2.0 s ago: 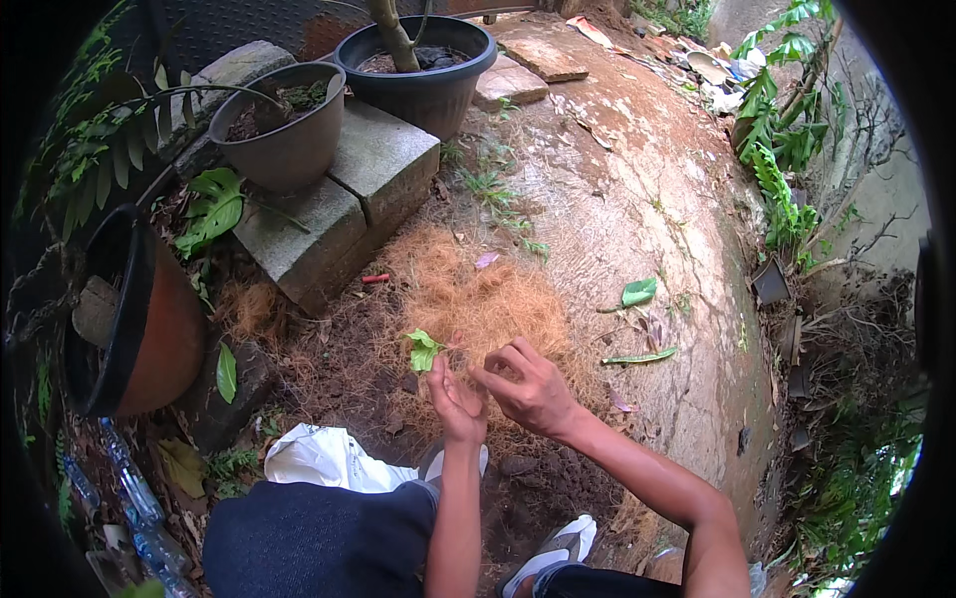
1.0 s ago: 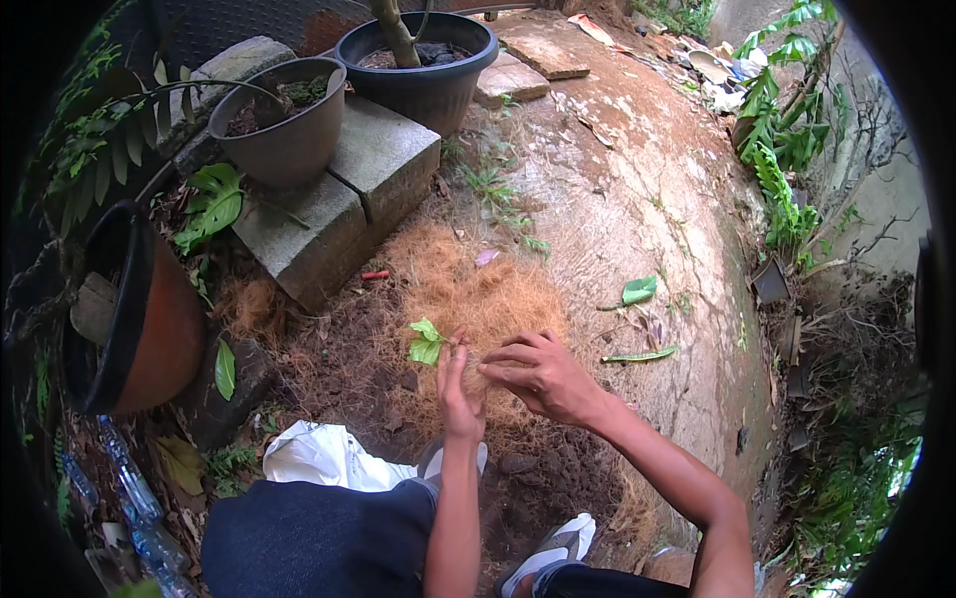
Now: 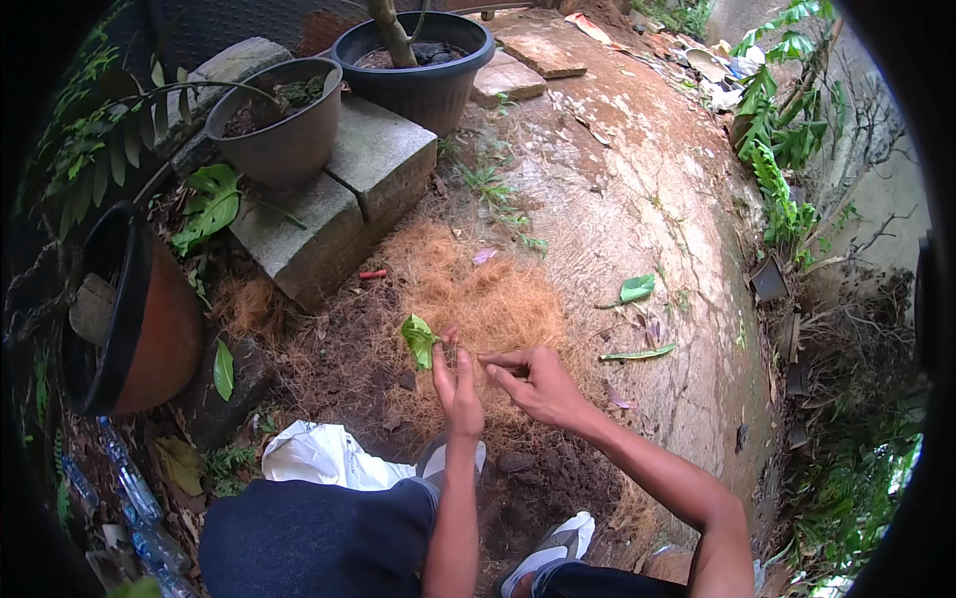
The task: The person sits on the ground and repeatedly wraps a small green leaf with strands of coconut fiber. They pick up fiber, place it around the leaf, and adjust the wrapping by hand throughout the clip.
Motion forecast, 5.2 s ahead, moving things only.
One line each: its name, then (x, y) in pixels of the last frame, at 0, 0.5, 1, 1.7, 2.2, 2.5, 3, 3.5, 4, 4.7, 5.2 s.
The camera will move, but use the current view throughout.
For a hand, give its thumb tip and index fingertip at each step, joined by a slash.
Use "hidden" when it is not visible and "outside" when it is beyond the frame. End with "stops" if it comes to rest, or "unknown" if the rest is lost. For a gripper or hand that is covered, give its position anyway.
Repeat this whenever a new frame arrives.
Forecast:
small green leafy seedling with root ball: (424, 342) (423, 346) (432, 343) (472, 311) (482, 303) (475, 310) (459, 319) (376, 346) (347, 385) (368, 370) (394, 356)
bunch of brown coconut fiber: (484, 305) (484, 305) (484, 305) (484, 305) (484, 305) (484, 305) (484, 305) (484, 305) (484, 305) (466, 324) (490, 324)
left hand: (460, 350)/(456, 326) (462, 353)/(452, 328) (465, 354)/(463, 329) (452, 358)/(441, 346) (502, 358)/(488, 339) (502, 358)/(485, 341) (508, 368)/(488, 349) (428, 367)/(413, 362) (403, 381)/(396, 382) (420, 377)/(410, 372) (442, 370)/(429, 363)
right hand: (496, 375)/(489, 363) (482, 379)/(483, 355) (476, 388)/(483, 356) (491, 365)/(514, 337) (499, 352)/(521, 327) (499, 358)/(516, 327) (514, 389)/(502, 331) (514, 351)/(506, 318) (463, 392)/(451, 353) (528, 346)/(517, 319) (567, 307)/(570, 270)

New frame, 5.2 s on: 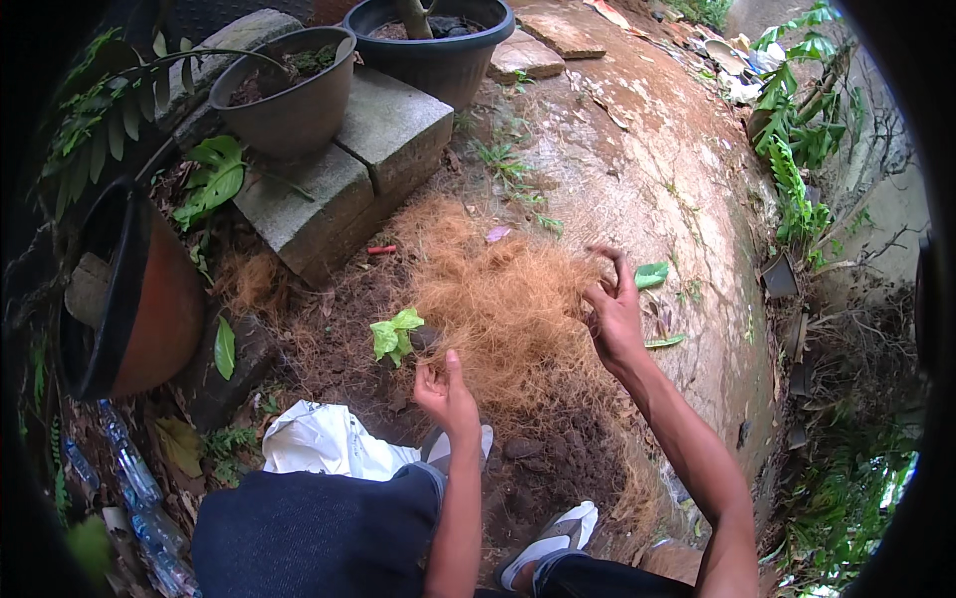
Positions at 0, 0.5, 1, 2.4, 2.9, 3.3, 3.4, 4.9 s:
small green leafy seedling with root ball: (402, 336) (431, 326) (451, 315) (460, 315) (456, 309) (466, 313) (469, 313) (452, 327)
left hand: (451, 352)/(437, 345) (471, 353)/(461, 358) (493, 360)/(471, 349) (489, 362)/(475, 354) (489, 355)/(491, 360) (487, 360)/(492, 361) (487, 358)/(499, 362) (461, 357)/(488, 381)
right hand: (583, 292)/(588, 253) (573, 283)/(581, 241) (525, 340)/(516, 328) (527, 385)/(501, 349) (516, 353)/(508, 316) (516, 369)/(498, 333) (517, 371)/(501, 334) (497, 381)/(504, 328)

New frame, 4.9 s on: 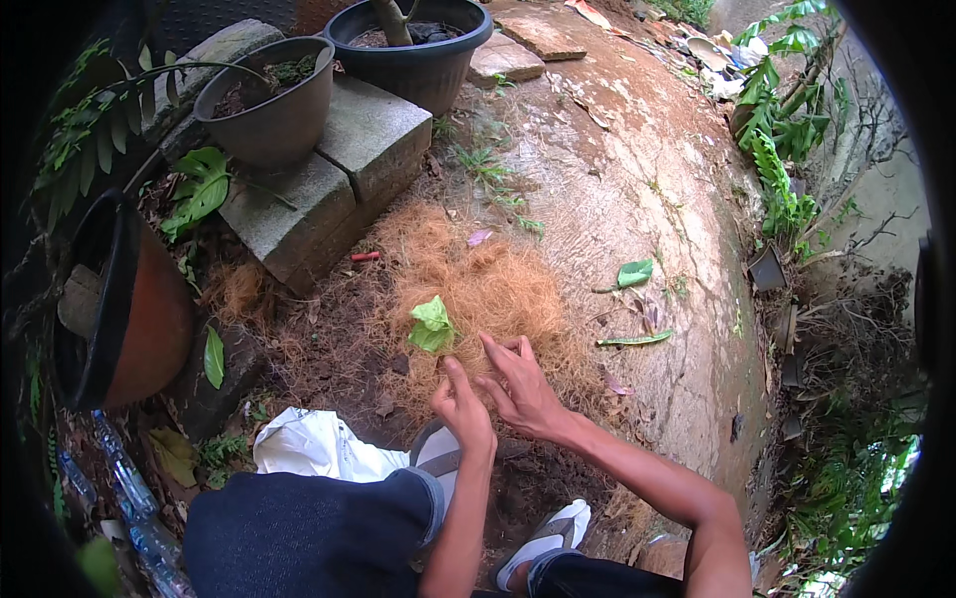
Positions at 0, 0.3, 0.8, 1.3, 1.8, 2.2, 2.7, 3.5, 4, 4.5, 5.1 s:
small green leafy seedling with root ball: (435, 329) (440, 329) (456, 314) (504, 283) (524, 273) (508, 282) (481, 301) (458, 324) (453, 327) (409, 343) (432, 354)
left hand: (444, 359)/(472, 382) (450, 357)/(476, 384) (449, 350)/(462, 356) (510, 376)/(493, 345) (502, 369)/(479, 338) (513, 362)/(492, 333) (494, 351)/(495, 344) (493, 359)/(487, 360) (476, 356)/(472, 355) (436, 354)/(439, 378) (452, 356)/(465, 366)
right hand: (481, 382)/(485, 329) (480, 382)/(486, 333) (484, 358)/(498, 328) (505, 328)/(533, 306) (511, 323)/(541, 306) (500, 338)/(522, 311) (500, 355)/(518, 317) (494, 375)/(500, 335) (483, 379)/(489, 334) (505, 421)/(503, 380) (468, 452)/(478, 370)

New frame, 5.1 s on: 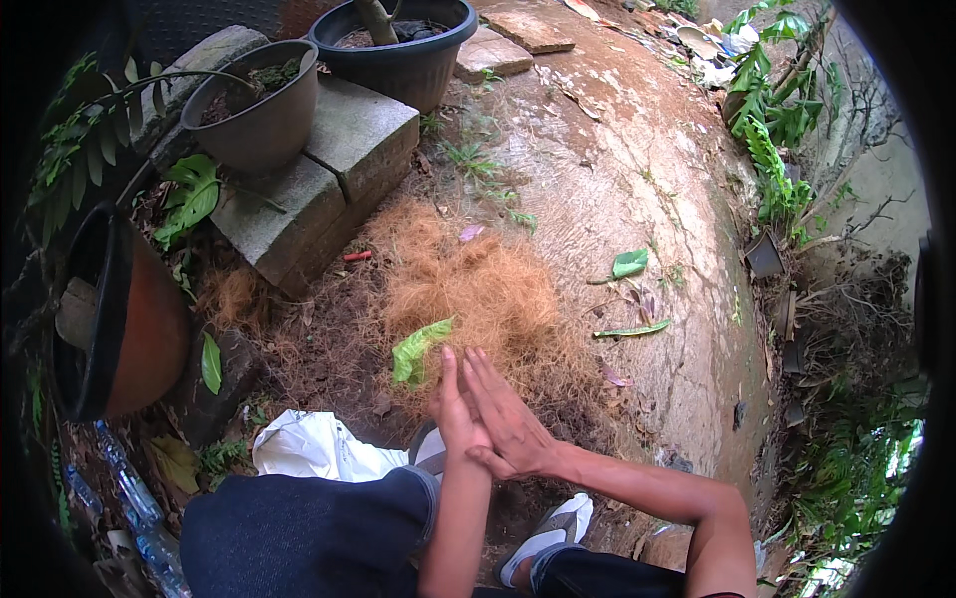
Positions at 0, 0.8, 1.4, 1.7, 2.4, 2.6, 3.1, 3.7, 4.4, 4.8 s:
small green leafy seedling with root ball: (424, 351) (425, 343) (437, 342) (435, 345) (442, 338) (444, 337) (453, 333) (449, 335) (457, 335) (472, 301)
left hand: (445, 353)/(458, 362) (454, 350)/(463, 350) (457, 349)/(461, 350) (455, 351)/(459, 352) (480, 355)/(481, 359) (484, 354)/(483, 359) (484, 358)/(482, 364) (484, 359)/(483, 362) (489, 362)/(489, 363) (476, 350)/(475, 343)
right hand: (463, 449)/(471, 366) (479, 404)/(497, 336) (517, 361)/(499, 328) (513, 387)/(504, 339) (496, 383)/(496, 332) (497, 378)/(495, 331) (496, 382)/(494, 334) (493, 378)/(499, 333) (494, 379)/(507, 332) (494, 359)/(517, 324)

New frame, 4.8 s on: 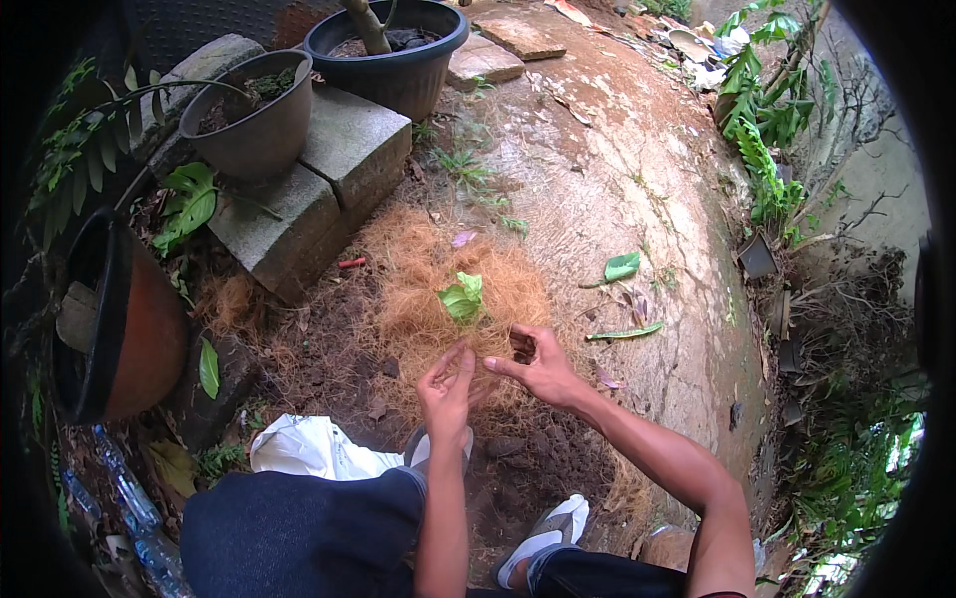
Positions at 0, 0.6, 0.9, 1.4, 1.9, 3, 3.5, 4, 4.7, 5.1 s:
small green leafy seedling with root ball: (465, 305) (489, 292) (478, 294) (466, 293) (488, 302) (443, 303) (384, 311) (330, 337) (320, 342) (319, 344)
left hand: (469, 353)/(468, 346) (518, 366)/(507, 331) (503, 361)/(489, 323) (474, 353)/(465, 319) (491, 360)/(487, 323) (457, 357)/(449, 329) (411, 362)/(397, 336) (368, 374)/(343, 356) (360, 375)/(333, 361) (360, 377)/(337, 362)
right hand: (486, 361)/(510, 327) (498, 343)/(515, 332) (491, 349)/(508, 336) (482, 352)/(503, 327) (496, 362)/(519, 355) (466, 362)/(484, 324) (422, 365)/(431, 317) (464, 364)/(456, 342) (435, 391)/(418, 363) (442, 382)/(421, 356)

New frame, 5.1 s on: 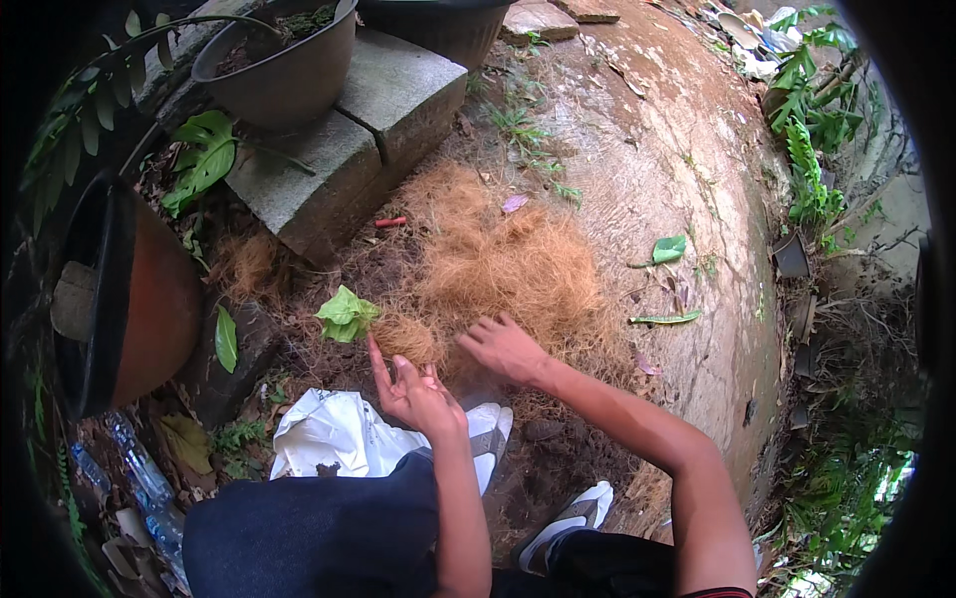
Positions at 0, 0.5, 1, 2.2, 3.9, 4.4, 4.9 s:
small green leafy seedling with root ball: (354, 318) (358, 316) (361, 315) (358, 315) (363, 319) (395, 305) (390, 308)
left hand: (400, 358)/(373, 339) (405, 356)/(373, 337) (402, 356)/(374, 337) (404, 357)/(373, 338) (409, 362)/(378, 340) (431, 351)/(399, 328) (429, 350)/(396, 327)
right hand: (482, 359)/(462, 330) (473, 363)/(445, 308) (498, 349)/(471, 330) (506, 361)/(477, 331) (509, 369)/(500, 350) (596, 221)/(603, 204) (536, 292)/(554, 265)

